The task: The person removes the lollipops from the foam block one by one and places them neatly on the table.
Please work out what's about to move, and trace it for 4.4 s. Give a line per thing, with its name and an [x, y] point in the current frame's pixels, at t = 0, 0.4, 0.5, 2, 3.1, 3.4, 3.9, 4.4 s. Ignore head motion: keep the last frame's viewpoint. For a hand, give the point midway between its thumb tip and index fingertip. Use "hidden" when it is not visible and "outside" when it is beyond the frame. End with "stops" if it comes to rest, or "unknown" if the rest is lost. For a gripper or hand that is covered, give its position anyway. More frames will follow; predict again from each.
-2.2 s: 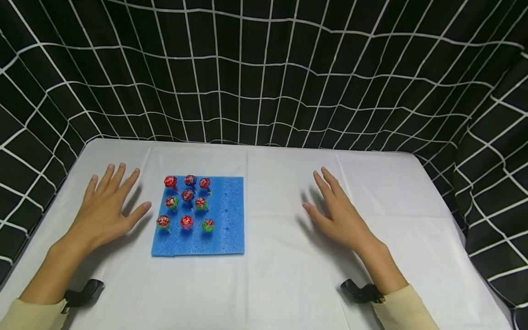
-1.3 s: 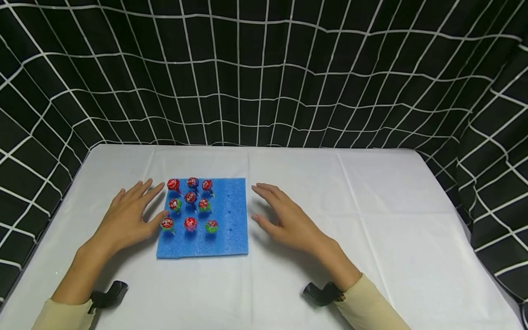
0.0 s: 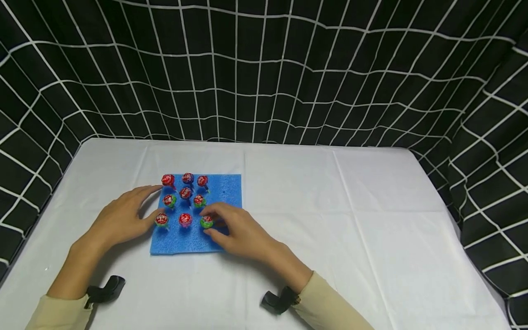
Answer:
green-wrapped lollipop: [206, 222] [206, 221] [206, 221] [220, 205] [257, 188] [258, 192] [256, 198] [256, 198]
right hand: [220, 218] [220, 217] [220, 217] [235, 203] [267, 187] [270, 191] [269, 196] [271, 197]

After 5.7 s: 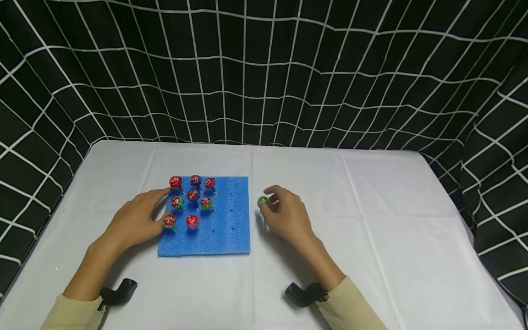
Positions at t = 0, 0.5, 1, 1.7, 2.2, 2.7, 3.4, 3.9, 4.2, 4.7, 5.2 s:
green-wrapped lollipop: [206, 204] [206, 204] [206, 204] [206, 203] [206, 200] [206, 195] [237, 193] [261, 190] [267, 191] [274, 197] [276, 200]
right hand: [273, 195] [244, 191] [228, 200] [224, 199] [225, 196] [226, 193] [251, 192] [273, 191] [277, 191] [287, 198] [289, 199]

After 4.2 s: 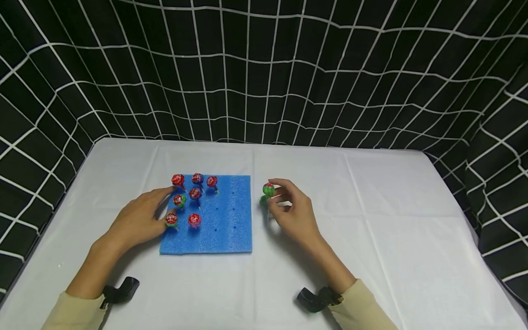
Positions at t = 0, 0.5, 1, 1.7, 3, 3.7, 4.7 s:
green-wrapped lollipop: [269, 190] [277, 197] [279, 199] [276, 199] hidden [277, 199] [277, 199]
right hand: [280, 190] [289, 197] [291, 199] [287, 198] [264, 191] [241, 185] [229, 182]

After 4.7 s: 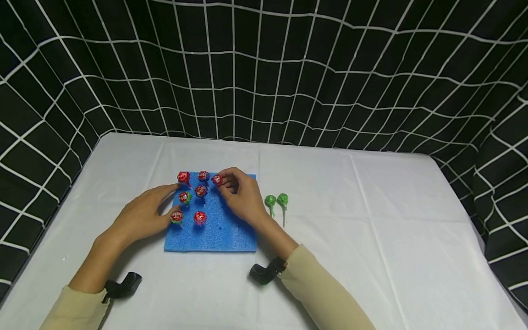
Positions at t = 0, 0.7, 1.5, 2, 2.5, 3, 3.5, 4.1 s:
dark red lollipop with yellow stick: [217, 181] [229, 179] [262, 182] [281, 186] [296, 190] [295, 195] [294, 198] [296, 200]
right hand: [235, 181] [244, 181] [273, 185] [289, 187] [304, 192] [305, 197] [306, 199] [310, 195]

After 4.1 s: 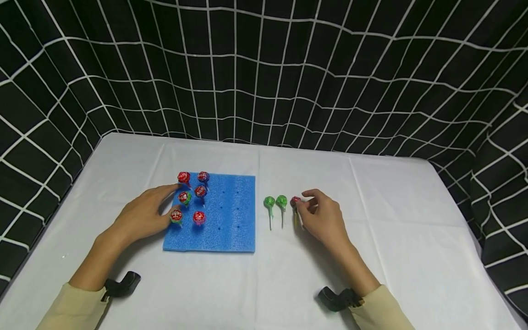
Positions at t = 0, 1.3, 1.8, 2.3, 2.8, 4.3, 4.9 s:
right hand: [309, 197] [256, 202] [237, 215] [228, 213] [222, 213] [214, 216] [213, 215]

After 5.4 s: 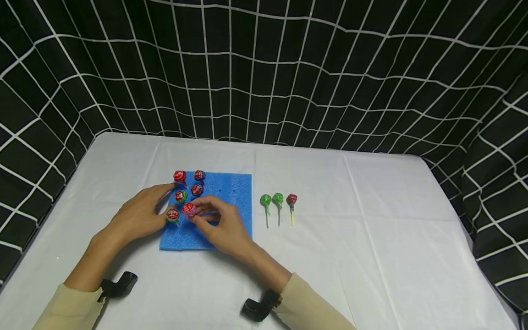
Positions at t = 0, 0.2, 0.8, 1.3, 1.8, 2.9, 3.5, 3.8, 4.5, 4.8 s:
pink-wrapped lollipop: [190, 210] [197, 206] [223, 201] [238, 198] [257, 194] [295, 192] [304, 195] [304, 198] [303, 200] [302, 202]
right hand: [210, 209] [216, 206] [240, 203] [253, 201] [268, 197] [303, 195] [312, 198] stops

